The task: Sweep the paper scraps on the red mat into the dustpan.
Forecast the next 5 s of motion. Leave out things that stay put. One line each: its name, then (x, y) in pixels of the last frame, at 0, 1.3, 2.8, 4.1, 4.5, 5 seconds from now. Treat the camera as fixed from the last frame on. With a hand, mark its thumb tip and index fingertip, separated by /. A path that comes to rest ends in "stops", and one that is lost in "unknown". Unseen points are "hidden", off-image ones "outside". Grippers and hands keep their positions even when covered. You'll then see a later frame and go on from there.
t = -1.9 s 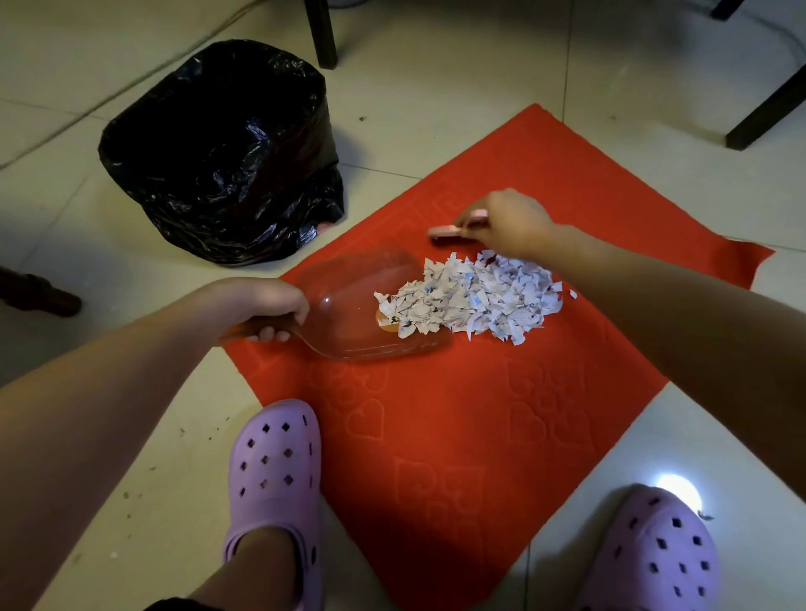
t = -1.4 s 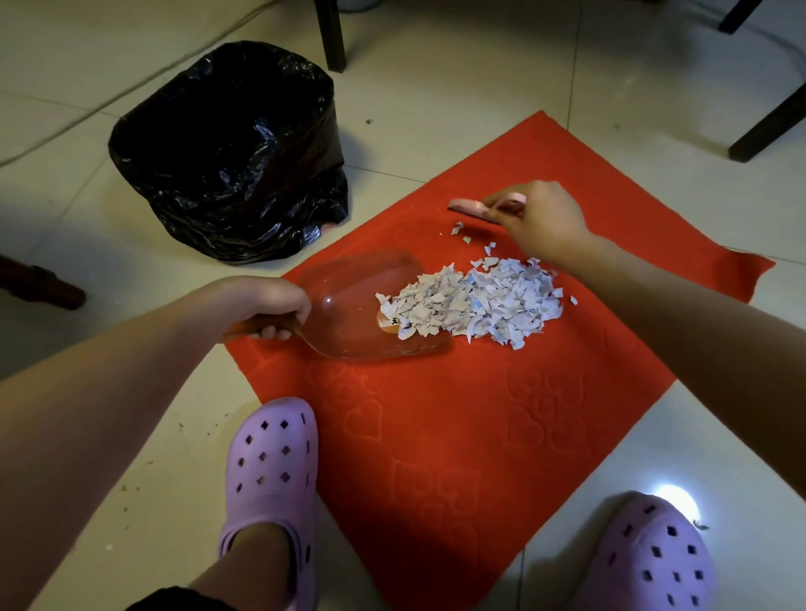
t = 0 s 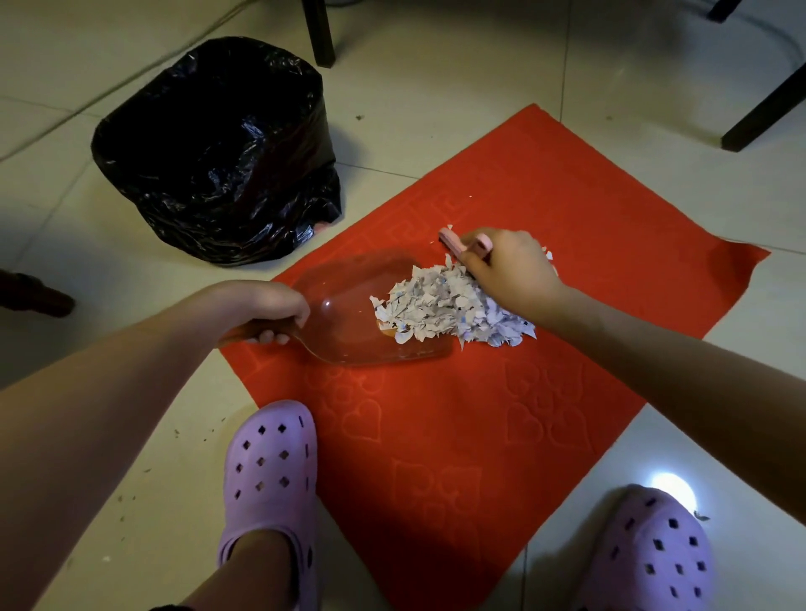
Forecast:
small pink hand brush: (469, 254) (407, 291) (479, 231) (472, 194) (482, 190) (454, 222)
pile of white paper scraps: (456, 304) (424, 313) (441, 306) stops
right hand: (466, 248)/(468, 251) (414, 295)/(398, 280) (478, 222)/(466, 220) (449, 196)/(457, 194) (478, 184)/(467, 178) (442, 226)/(439, 222)

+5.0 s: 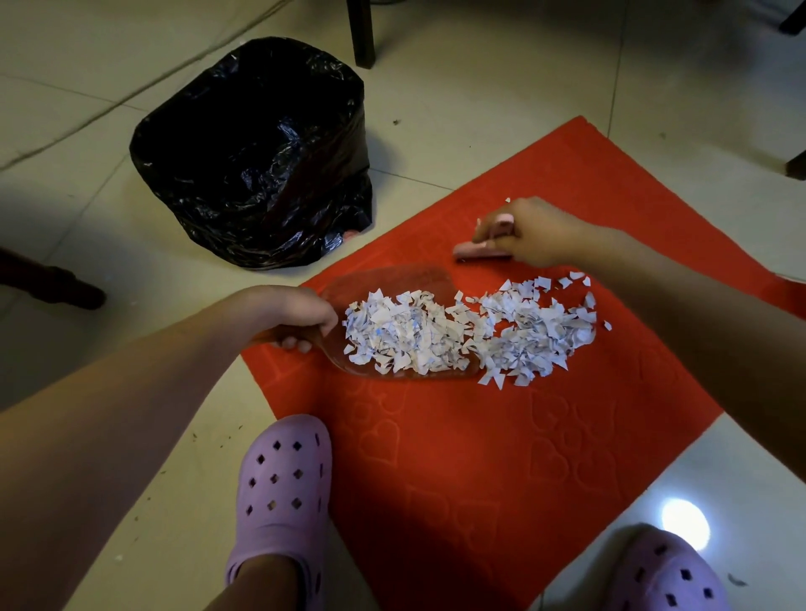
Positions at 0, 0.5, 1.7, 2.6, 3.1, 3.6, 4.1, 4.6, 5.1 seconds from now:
small pink hand brush: (491, 244) (527, 193) (520, 225) (517, 210) (530, 242) (485, 238) (480, 202) (485, 213) (505, 220)
right hand: (479, 248)/(475, 242) (521, 179)/(520, 179) (514, 218)/(504, 214) (520, 203)/(506, 194) (536, 238)/(517, 233) (475, 239)/(465, 238) (464, 206)/(465, 202) (475, 217)/(471, 211) (503, 221)/(487, 214)

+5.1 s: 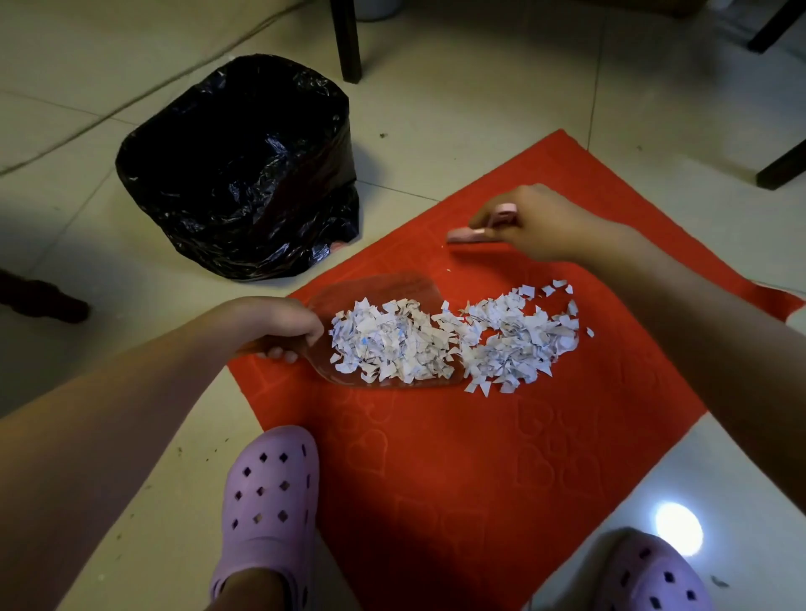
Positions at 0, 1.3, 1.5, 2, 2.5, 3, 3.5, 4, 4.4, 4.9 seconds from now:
small pink hand brush: (487, 231) (538, 222) (573, 210) (530, 280) (580, 286) (465, 308) (464, 302) (487, 296) (510, 259) (526, 242)
pile of white paper scraps: (453, 340) (453, 340) (453, 340) (453, 342) (451, 342) (425, 347) (418, 349) (427, 348) stops
right hand: (485, 232)/(470, 225) (536, 219)/(526, 208) (571, 204)/(566, 197) (530, 275)/(516, 268) (574, 277)/(566, 280) (465, 309)/(452, 306) (460, 302)/(449, 301) (491, 287)/(475, 282) (518, 245)/(506, 232) (516, 235)/(523, 239)

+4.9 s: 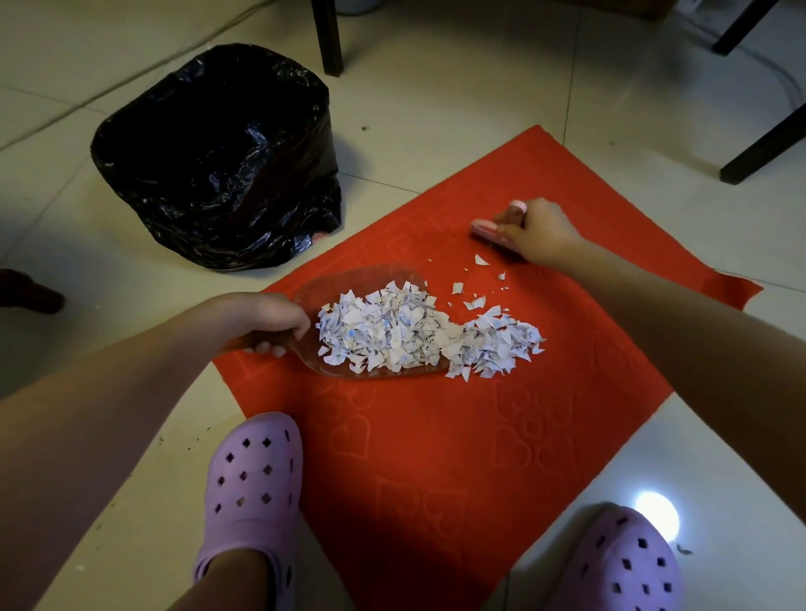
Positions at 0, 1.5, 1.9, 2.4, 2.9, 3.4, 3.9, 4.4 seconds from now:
translucent scoop dustpan: (355, 322) (347, 324) (348, 323) (333, 328) stops
small pink hand brush: (502, 231) (463, 281) (449, 242) (439, 244) (378, 249) (388, 219) (421, 248) (397, 257)
left hand: (296, 337)/(290, 345) (285, 340)/(280, 348) (284, 340)/(279, 348) (270, 342)/(262, 351) stops
right hand: (492, 224)/(500, 228) (466, 280)/(454, 281) (448, 246)/(441, 243) (447, 246)/(429, 239) (372, 257)/(381, 254) (369, 199)/(383, 202) (405, 212)/(402, 207) (385, 229)/(380, 221)

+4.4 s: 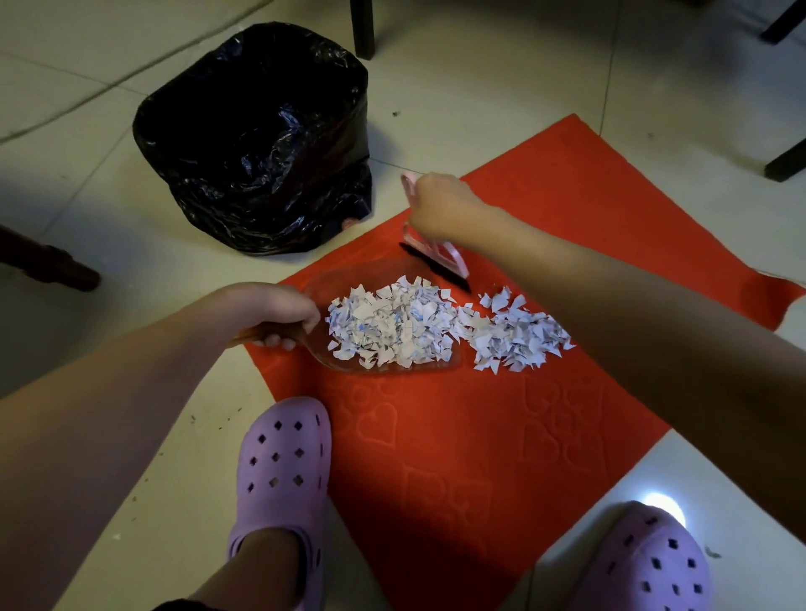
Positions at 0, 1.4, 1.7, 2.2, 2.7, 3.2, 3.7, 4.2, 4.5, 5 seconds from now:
translucent scoop dustpan: (365, 317) (368, 317) (367, 315) (368, 316) (368, 316) (368, 316) (367, 324) (376, 326) stops
small pink hand brush: (432, 246) (481, 245) (504, 206) (502, 268) (490, 265) (482, 247) (582, 296) (534, 301) (531, 279) (464, 297)
pile of white paper scraps: (435, 326) (435, 326) (435, 326) (435, 326) (435, 326) (435, 326) (435, 326) (430, 335) (431, 333) (413, 333)
right hand: (422, 217)/(416, 208) (470, 216)/(471, 215) (490, 186)/(499, 188) (508, 264)/(490, 259) (485, 267)/(477, 262) (472, 250)/(471, 247) (585, 265)/(577, 267) (528, 294)/(526, 273) (538, 267)/(530, 243) (462, 294)/(452, 271)

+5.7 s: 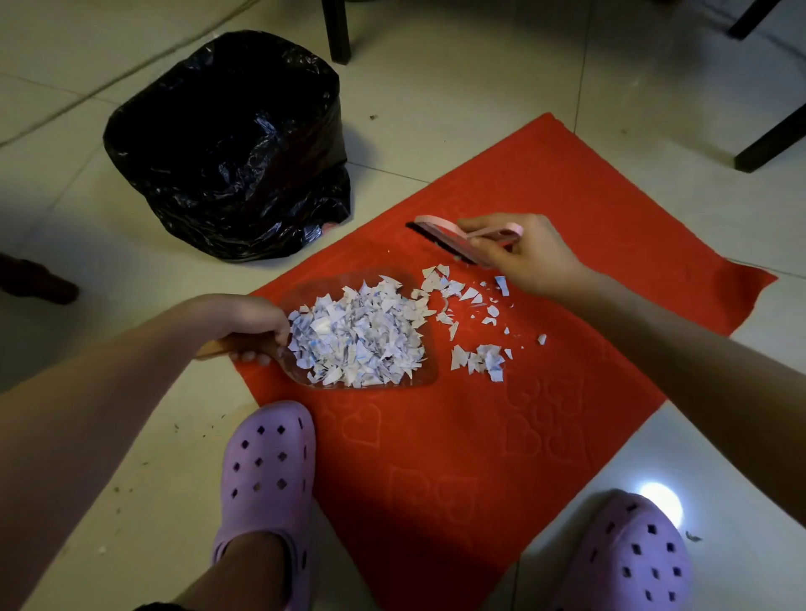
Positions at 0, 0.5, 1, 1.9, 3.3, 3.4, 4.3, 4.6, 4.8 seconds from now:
small pink hand brush: (457, 239) (446, 296) (410, 240) (455, 252) (464, 241) (465, 260) (487, 238) (452, 254) (481, 281)
right hand: (472, 241)/(458, 221) (463, 293)/(443, 289) (420, 241)/(401, 237) (440, 251)/(444, 245) (468, 243)/(454, 237) (473, 266)/(459, 261) (491, 237)/(477, 232) (446, 258)/(444, 254) (482, 274)/(466, 274)

